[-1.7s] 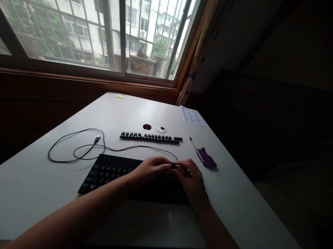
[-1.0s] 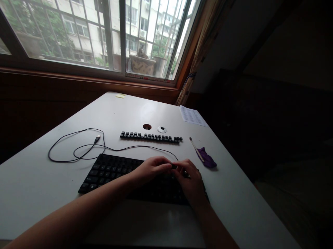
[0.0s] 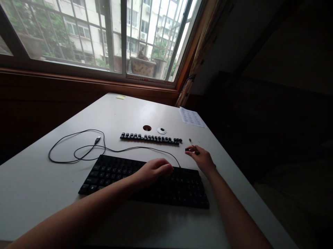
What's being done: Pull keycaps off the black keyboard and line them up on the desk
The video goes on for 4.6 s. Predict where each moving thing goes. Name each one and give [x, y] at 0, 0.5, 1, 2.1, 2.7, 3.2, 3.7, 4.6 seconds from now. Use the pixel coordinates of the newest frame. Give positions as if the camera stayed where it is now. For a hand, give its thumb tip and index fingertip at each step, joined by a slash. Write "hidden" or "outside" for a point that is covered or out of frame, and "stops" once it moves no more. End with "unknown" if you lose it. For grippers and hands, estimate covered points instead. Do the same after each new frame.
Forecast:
keycap puller with black handle: [196, 150] [188, 145] [190, 146] [188, 146] [196, 143] [201, 158] [209, 171] [213, 172]
black keycap: [186, 149] [182, 144] stops
left hand: [172, 165]/[173, 171] [173, 167]/[174, 173] [173, 168]/[174, 173] [173, 169]/[174, 174] [173, 169]/[174, 173] [174, 183]/[179, 182] [178, 208]/[187, 195] [176, 209]/[187, 196]
right hand: [186, 152]/[187, 149] [183, 146]/[181, 144] [186, 146]/[184, 143] [184, 145]/[181, 144] [192, 141]/[190, 143] [202, 153]/[198, 158] [200, 173]/[200, 175] [202, 173]/[202, 175]

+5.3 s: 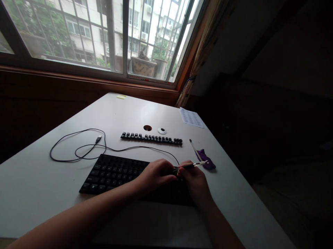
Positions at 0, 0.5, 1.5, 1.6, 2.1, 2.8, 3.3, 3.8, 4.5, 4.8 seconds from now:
keycap puller with black handle: [189, 166] [185, 163] [198, 164] [199, 165] [188, 174] [187, 175] [201, 153] [190, 145] [191, 148] [191, 148]
black keycap: [175, 172] [171, 168] [171, 164] [171, 164] [175, 167] [175, 167] [188, 154] [185, 146] stops
left hand: [176, 178]/[174, 171] [172, 174]/[171, 162] [172, 164]/[170, 162] [172, 165]/[173, 162] [173, 168]/[170, 166] [173, 166]/[172, 167] [172, 165]/[171, 169] [173, 167]/[172, 172] [173, 168]/[173, 174] [173, 168]/[173, 174]
right hand: [180, 168]/[180, 170] [179, 165]/[178, 164] [192, 163]/[189, 163] [194, 163]/[189, 164] [176, 171]/[174, 164] [176, 172]/[174, 165] [189, 156]/[189, 152] [187, 147]/[185, 145] stops

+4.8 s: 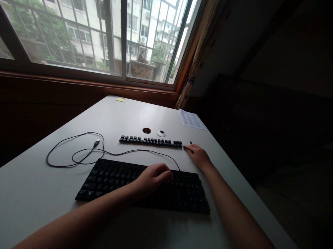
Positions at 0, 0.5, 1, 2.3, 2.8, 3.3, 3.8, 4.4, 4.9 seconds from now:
keycap puller with black handle: [190, 151] [190, 151] [189, 151] [218, 173] [209, 174] [213, 176] [207, 175] [212, 176] [208, 175]
left hand: [172, 173]/[172, 179] [172, 174]/[172, 179] [172, 174]/[172, 179] [179, 208]/[186, 197] [177, 211]/[186, 199] stops
right hand: [188, 150]/[183, 146] [188, 150]/[183, 145] [187, 150]/[182, 145] [206, 173]/[208, 176] [200, 179]/[201, 179] [202, 178]/[203, 179] [199, 177]/[200, 181] [202, 177]/[203, 179] [198, 178]/[199, 180]

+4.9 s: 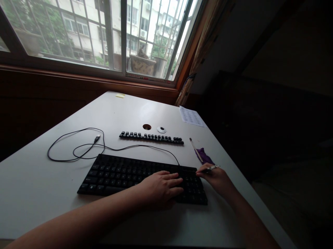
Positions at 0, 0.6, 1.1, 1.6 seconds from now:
keycap puller with black handle: [207, 170] [209, 170] [203, 166] [201, 162]
left hand: [177, 203]/[184, 191] [177, 203]/[184, 191] [177, 203]/[184, 191] [177, 183]/[179, 174]
right hand: [198, 173]/[198, 175] [198, 172]/[199, 175] [196, 169]/[197, 173] [190, 164]/[189, 164]

